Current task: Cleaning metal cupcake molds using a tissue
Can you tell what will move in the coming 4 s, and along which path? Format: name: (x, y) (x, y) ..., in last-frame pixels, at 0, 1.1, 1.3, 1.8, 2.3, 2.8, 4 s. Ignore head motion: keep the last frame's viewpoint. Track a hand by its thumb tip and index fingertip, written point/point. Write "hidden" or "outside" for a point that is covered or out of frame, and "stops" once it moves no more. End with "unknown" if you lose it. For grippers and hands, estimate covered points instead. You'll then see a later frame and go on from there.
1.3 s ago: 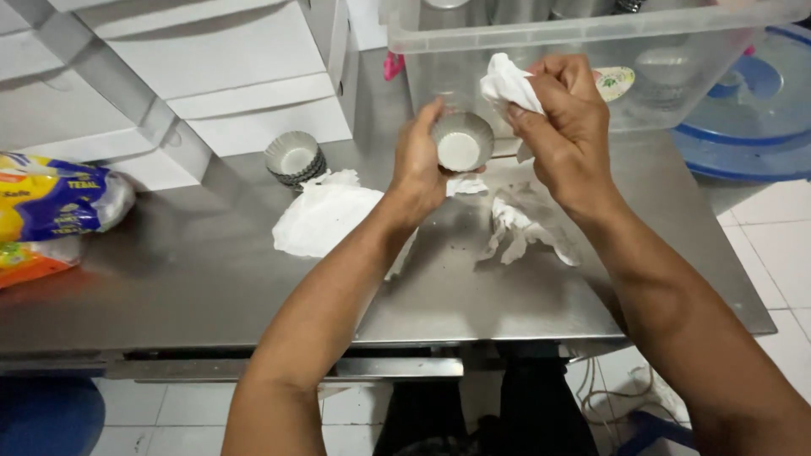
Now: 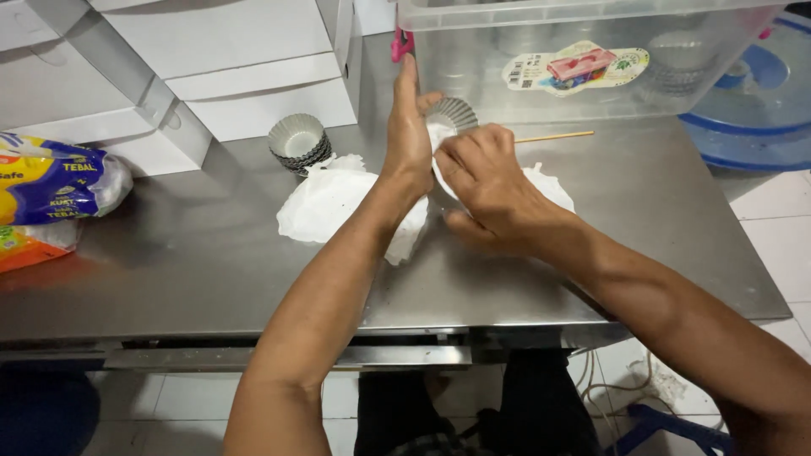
fluted metal cupcake mold: (450, 122) (484, 108) (493, 109) (520, 110) (478, 137) (443, 119) (456, 120)
wadded white tissue: (442, 146) (564, 76) (469, 100) (567, 74) (516, 79) (432, 138) (446, 137)
left hand: (408, 63)/(433, 72) (467, 91)/(467, 93) (464, 99)/(470, 98) (492, 93)/(508, 91) (470, 89)/(505, 117) (435, 87)/(442, 95) (448, 91)/(455, 108)
right hand: (446, 198)/(442, 152) (542, 77)/(546, 58) (471, 125)/(467, 72) (546, 63)/(544, 96) (526, 90)/(515, 98) (458, 191)/(449, 178) (465, 199)/(450, 163)

